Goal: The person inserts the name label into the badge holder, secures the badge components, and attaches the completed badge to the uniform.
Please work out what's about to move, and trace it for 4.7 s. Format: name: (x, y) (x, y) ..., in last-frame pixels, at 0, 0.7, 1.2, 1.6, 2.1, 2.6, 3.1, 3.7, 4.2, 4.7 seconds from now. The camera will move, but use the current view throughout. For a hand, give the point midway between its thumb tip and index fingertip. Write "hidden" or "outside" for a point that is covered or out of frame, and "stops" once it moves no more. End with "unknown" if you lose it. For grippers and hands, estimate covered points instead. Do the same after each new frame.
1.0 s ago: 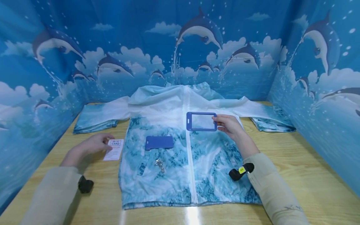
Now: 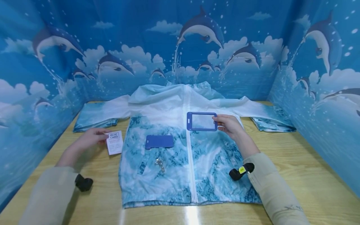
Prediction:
white printed name card: (114, 142) (112, 136) (120, 130) (129, 128) (139, 126) (149, 124) (157, 120) (167, 114) (179, 115) (183, 115)
left hand: (109, 134) (104, 127) (112, 121) (120, 119) (129, 118) (139, 118) (147, 117) (157, 115) (167, 117) (172, 117)

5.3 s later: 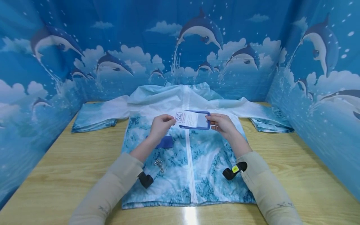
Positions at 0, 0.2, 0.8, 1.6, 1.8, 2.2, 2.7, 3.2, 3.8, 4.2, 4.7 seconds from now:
white printed name card: (187, 119) (188, 119) (191, 119) (194, 119) (194, 120) (194, 119) (192, 120) (193, 120) (192, 120) (193, 119) (195, 119)
left hand: (175, 120) (176, 120) (179, 121) (182, 123) (183, 124) (179, 120) (179, 119) (180, 120) (179, 120) (175, 119) (166, 120)

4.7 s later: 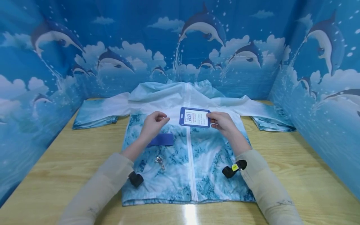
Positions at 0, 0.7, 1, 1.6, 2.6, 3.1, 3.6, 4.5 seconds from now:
solid blue badge back cover: (161, 139) (161, 139) (161, 139) (161, 139) (158, 135) (156, 129) (158, 124) (168, 121)
left hand: (167, 118) (152, 129) (149, 133) (150, 137) (145, 129) (142, 123) (142, 118) (153, 113)

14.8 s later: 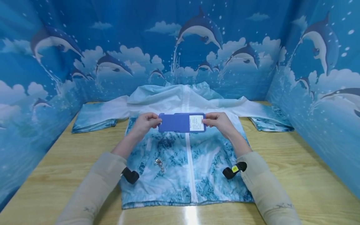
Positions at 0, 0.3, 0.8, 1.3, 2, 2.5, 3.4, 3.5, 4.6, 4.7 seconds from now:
solid blue badge back cover: (174, 123) (176, 123) (178, 123) (180, 123) (182, 124) stops
left hand: (160, 121) (162, 120) (164, 120) (167, 121) (168, 122) stops

